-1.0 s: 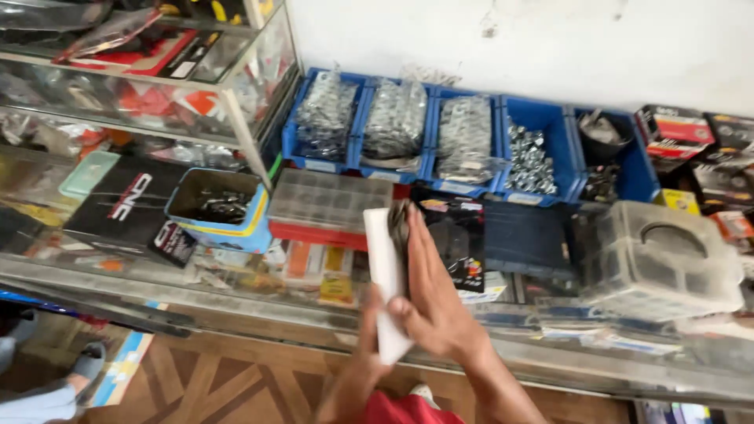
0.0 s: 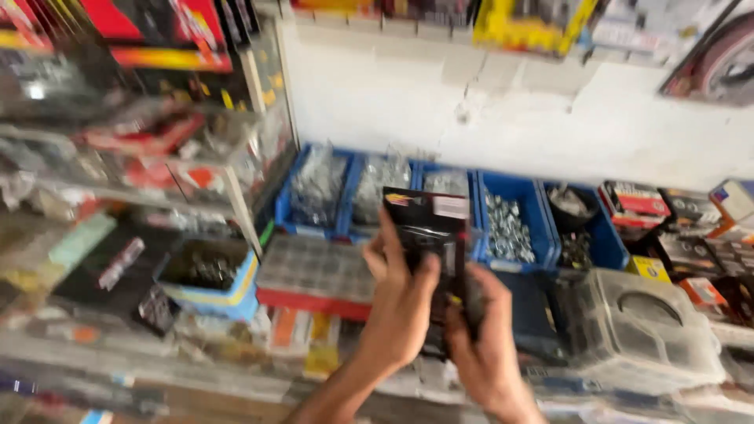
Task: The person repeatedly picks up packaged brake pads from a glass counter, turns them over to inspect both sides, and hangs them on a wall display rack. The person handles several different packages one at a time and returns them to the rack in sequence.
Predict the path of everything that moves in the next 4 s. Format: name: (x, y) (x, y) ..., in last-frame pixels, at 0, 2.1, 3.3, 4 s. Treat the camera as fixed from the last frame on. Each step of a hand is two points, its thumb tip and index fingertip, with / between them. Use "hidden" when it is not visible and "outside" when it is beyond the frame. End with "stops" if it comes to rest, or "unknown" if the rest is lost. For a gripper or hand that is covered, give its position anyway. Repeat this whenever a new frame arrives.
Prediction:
black GRS brake pad pack: (440, 313) (440, 313) (446, 315) (398, 285)
small dark wiping cloth: (474, 300) (466, 128) (496, 332) (435, 303)
right hand: (457, 316)/(475, 270) (451, 132)/(462, 125) (480, 321)/(483, 313) (429, 319)/(424, 304)

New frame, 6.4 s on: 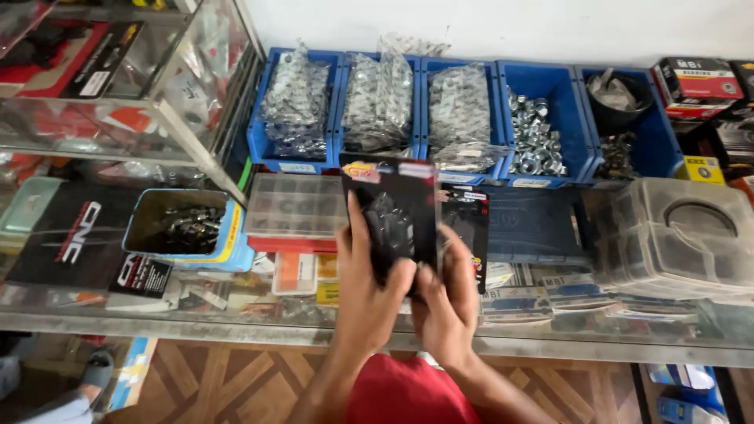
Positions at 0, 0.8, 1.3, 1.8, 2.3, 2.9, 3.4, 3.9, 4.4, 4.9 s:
black GRS brake pad pack: (392, 221) (361, 226) (350, 216) (440, 52) hidden outside outside hidden hidden hidden
black GRS brake pad pack: (467, 230) (467, 230) (467, 230) (467, 230) (467, 230) (467, 230) (467, 230) (467, 230) (467, 230) (457, 216)
small dark wiping cloth: (441, 253) (364, 257) (374, 258) (550, 162) outside outside outside (560, 134) (496, 289) (498, 285)
left hand: (400, 262)/(355, 198) (314, 249)/(370, 192) (334, 226)/(371, 175) (435, 108)/outside unknown
right hand: (425, 276)/(431, 227) (360, 345)/(369, 255) (362, 324)/(365, 260) (507, 152)/(561, 73) unknown

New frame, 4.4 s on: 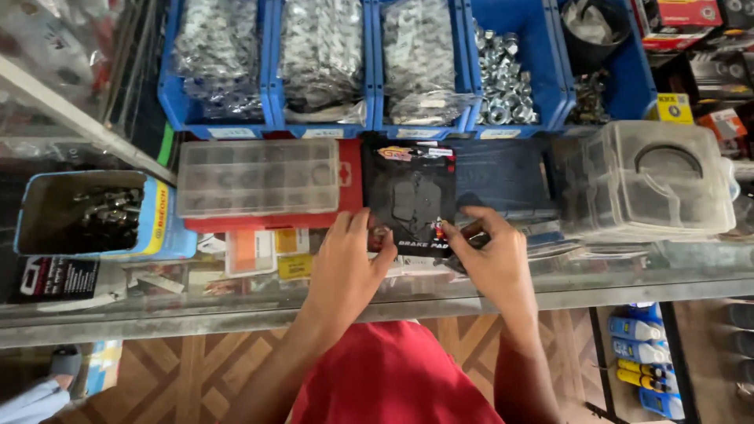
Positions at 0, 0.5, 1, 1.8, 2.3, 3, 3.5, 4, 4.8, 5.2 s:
black GRS brake pad pack: (411, 198) (411, 187) (403, 203) (366, 202) (405, 245) (410, 264) (377, 213) (413, 251) (359, 260) (440, 282)
small dark wiping cloth: (471, 239) (473, 234) (470, 255) (416, 228) (451, 192) (406, 196) (411, 270) (445, 187) (438, 220) (474, 271)
left hand: (388, 240)/(373, 215) (386, 225)/(371, 211) (383, 232)/(382, 212) (348, 208)/(349, 187) (374, 248)/(394, 250) (378, 241)/(398, 216) (335, 206)/(353, 185) (382, 234)/(391, 206) (328, 234)/(334, 197) (448, 295)/(388, 208)
right hand: (445, 232)/(460, 215) (450, 221)/(453, 215) (456, 235)/(455, 233) (418, 249)/(409, 229) (455, 209)/(449, 196) (405, 212)/(402, 198) (406, 288)/(406, 268) (456, 203)/(451, 191) (441, 229)/(442, 214) (446, 272)/(474, 225)

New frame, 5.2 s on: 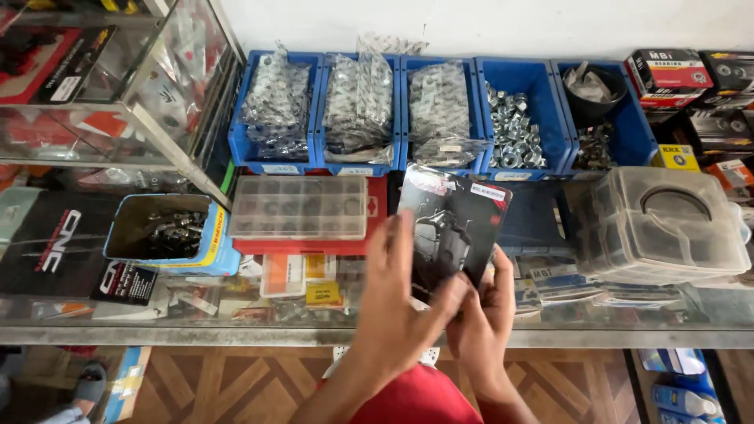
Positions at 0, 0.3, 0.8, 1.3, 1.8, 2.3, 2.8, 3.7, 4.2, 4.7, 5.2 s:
black GRS brake pad pack: (448, 239) (409, 246) (411, 256) (404, 238) (389, 211) (392, 145) hidden outside outside hidden hidden
black brake pad pack with white back: (423, 212) (423, 212) (423, 212) (423, 212) (423, 212) (423, 212) (423, 212) (423, 212) (423, 212) (423, 212) (430, 237)
small dark wiping cloth: (484, 280) (429, 226) (441, 192) (421, 196) (458, 257) (504, 178) hidden outside outside (479, 212) (487, 283)
left hand: (459, 284)/(409, 214) (389, 278)/(405, 266) (398, 275)/(418, 254) (383, 267)/(416, 262) (372, 238)/(323, 173) (341, 176)/(335, 125) unknown
right hand: (458, 281)/(483, 240) (422, 305)/(437, 224) (411, 280)/(441, 192) (401, 291)/(425, 205) (430, 278)/(445, 216) (459, 170)/(489, 143) unknown

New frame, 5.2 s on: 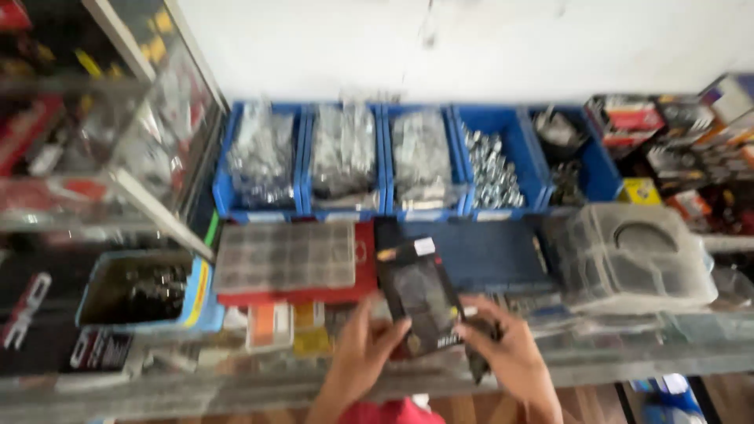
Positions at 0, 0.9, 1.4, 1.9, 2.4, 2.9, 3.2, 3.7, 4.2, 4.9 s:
black brake pad pack with white back: (419, 297) (382, 270) (374, 267) (339, 260) (382, 295) (365, 278) (360, 267) (371, 297) (415, 283) (411, 262)
small dark wiping cloth: (481, 344) (391, 274) (389, 288) (387, 301) (375, 266) (372, 253) (427, 274) (389, 258) (430, 243) (490, 299)
left hand: (403, 330)/(389, 299) (355, 285)/(372, 297) (301, 273)/(361, 269) (300, 272)/(321, 245) (361, 278)/(382, 252) (338, 275)/(359, 256) (318, 264)/(301, 225) (354, 302)/(387, 275) (418, 305)/(433, 242) (409, 250)/(400, 206)
right hand: (460, 335)/(458, 303) (403, 290)/(401, 260) (351, 339)/(336, 316) (406, 322)/(400, 295) (376, 263)/(366, 249) (382, 278)/(382, 259) (439, 284)/(429, 245) (388, 311)/(397, 240) (442, 343)/(426, 245) (493, 315)/(476, 288)

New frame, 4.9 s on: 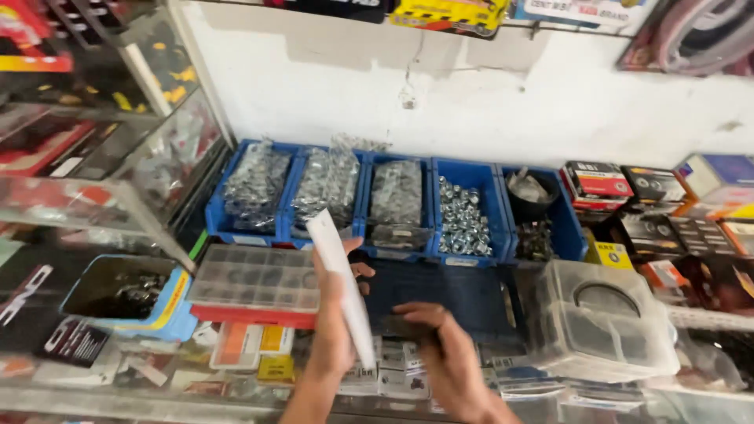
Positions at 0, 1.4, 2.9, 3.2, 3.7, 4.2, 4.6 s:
black brake pad pack with white back: (344, 289) outside hidden hidden outside stops
small dark wiping cloth: (418, 333) outside (552, 360) (560, 378) (553, 388) hidden hidden
yellow brake pad pack: (450, 12) (450, 12) (450, 12) (450, 12) (450, 12) outside outside
left hand: (333, 274)/(342, 237) outside (317, 338)/(308, 315) (375, 352)/(386, 345) (399, 238)/(403, 218) (434, 6)/outside outside
right hand: (427, 352)/(408, 321) outside (540, 364)/(539, 348) (570, 389)/(563, 373) (597, 340)/(592, 305) outside (493, 13)/outside

